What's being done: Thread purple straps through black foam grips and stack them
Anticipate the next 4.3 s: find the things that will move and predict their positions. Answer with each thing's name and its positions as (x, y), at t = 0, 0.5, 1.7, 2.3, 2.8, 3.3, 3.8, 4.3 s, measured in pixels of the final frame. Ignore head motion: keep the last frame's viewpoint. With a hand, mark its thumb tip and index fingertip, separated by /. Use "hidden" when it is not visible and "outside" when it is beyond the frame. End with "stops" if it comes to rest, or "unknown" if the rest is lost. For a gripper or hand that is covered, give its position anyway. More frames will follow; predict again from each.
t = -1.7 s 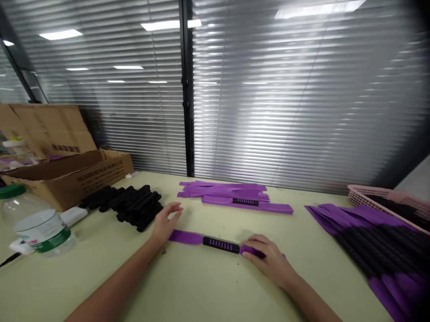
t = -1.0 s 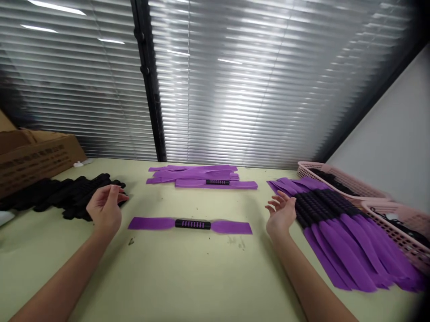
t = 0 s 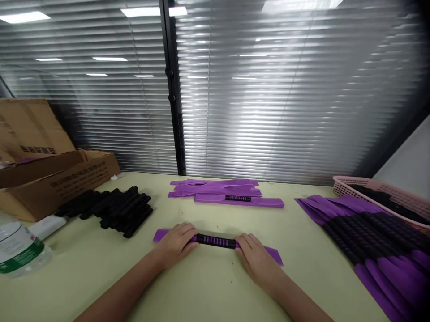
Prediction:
purple strap with black grip: (216, 241) (216, 243) (218, 243) (298, 197) (405, 230) hidden hidden hidden
left hand: (197, 243)/(200, 237) (198, 244)/(199, 237) (196, 244)/(200, 237) (190, 235)/(196, 216) stops
right hand: (239, 247)/(232, 242) (238, 250)/(234, 248) (238, 254)/(232, 243) (314, 213)/(320, 203) (420, 248)/outside (396, 245)/(413, 245) (399, 243)/(413, 247) (397, 241)/(409, 245)

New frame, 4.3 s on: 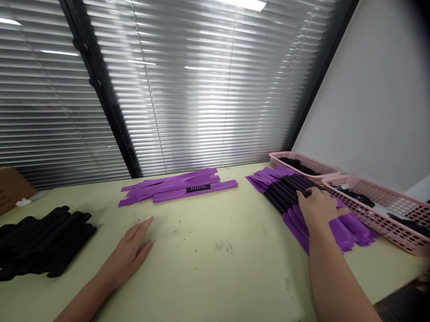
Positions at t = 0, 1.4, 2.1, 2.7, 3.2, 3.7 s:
black slotted grip with purple inside: (198, 188) (198, 188) (197, 189) (195, 191) (192, 199) (185, 206)
flat stack of purple straps: (196, 191) (196, 191) (197, 192) (196, 194) (193, 202) (188, 210)
left hand: (150, 241)/(152, 218) (143, 237)/(145, 224) stops
right hand: (301, 192)/(307, 192) (219, 199)/(219, 188) (204, 191)/(202, 185) (204, 193)/(201, 188) (202, 200)/(198, 195) (196, 207)/(193, 204)

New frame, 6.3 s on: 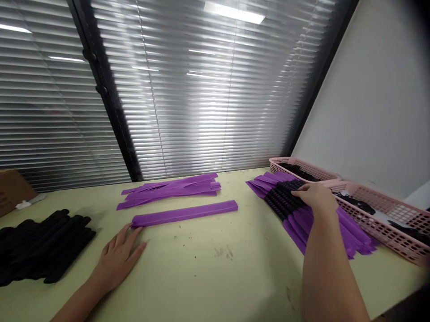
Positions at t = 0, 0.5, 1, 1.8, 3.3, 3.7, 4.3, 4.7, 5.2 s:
black foam grip: hidden hidden hidden hidden hidden (73, 221) (191, 199) (194, 199) (197, 205)

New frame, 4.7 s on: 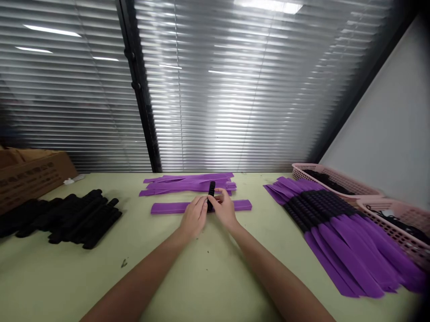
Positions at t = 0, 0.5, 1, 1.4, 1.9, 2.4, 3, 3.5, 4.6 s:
black foam grip: (211, 196) (213, 202) (208, 204) (208, 205) (212, 205) (246, 204) (256, 202) (205, 204) (250, 205)
left hand: (205, 202)/(210, 198) (202, 210)/(204, 204) stops
right hand: (211, 195)/(214, 190) (213, 203)/(212, 193) (208, 204)/(207, 196) (207, 205)/(206, 202) (211, 206)/(210, 200) (245, 204)/(244, 200) (255, 199)/(256, 195) (203, 205)/(202, 199) (248, 202)/(249, 195)

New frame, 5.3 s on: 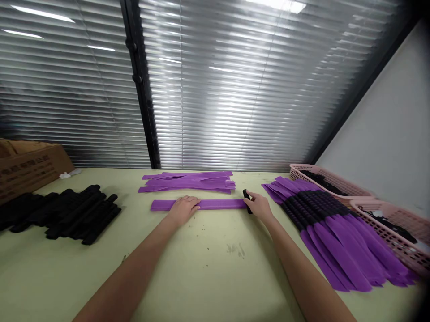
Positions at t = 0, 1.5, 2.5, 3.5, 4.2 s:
flat stack of purple straps: (202, 205) (207, 270) (209, 235) (206, 234) (200, 238)
black foam grip: (248, 201) (190, 234) (239, 192) (247, 190) (249, 189)
left hand: (200, 206)/(202, 201) (178, 226)/(195, 219) (157, 217)/(165, 206) (151, 222)/(161, 209) (145, 234)/(156, 221)
right hand: (246, 199)/(246, 192) (194, 242)/(182, 229) (239, 189)/(231, 175) (247, 187)/(239, 174) (248, 186)/(241, 173)

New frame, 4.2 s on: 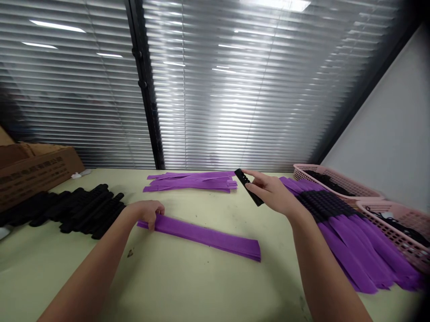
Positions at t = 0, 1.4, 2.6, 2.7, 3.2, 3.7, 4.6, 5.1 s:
flat stack of purple straps: (202, 235) (208, 205) (208, 207) (206, 207) (204, 209) (206, 209) (209, 208) (210, 207)
black foam grip: (249, 187) (251, 187) (247, 198) (247, 200) (244, 201) (246, 201) (187, 203) (187, 202)
left hand: (150, 230)/(160, 218) (174, 214)/(177, 206) (165, 218)/(174, 208) (159, 219)/(170, 206) (155, 219)/(164, 212) (157, 222)/(165, 212) (174, 200)/(176, 189) (174, 201)/(176, 190)
right hand: (248, 184)/(242, 172) (253, 189)/(252, 193) (253, 206)/(242, 191) (252, 207)/(243, 194) (248, 206)/(243, 199) (251, 208)/(242, 197) (182, 207)/(187, 204) (188, 204)/(188, 204)

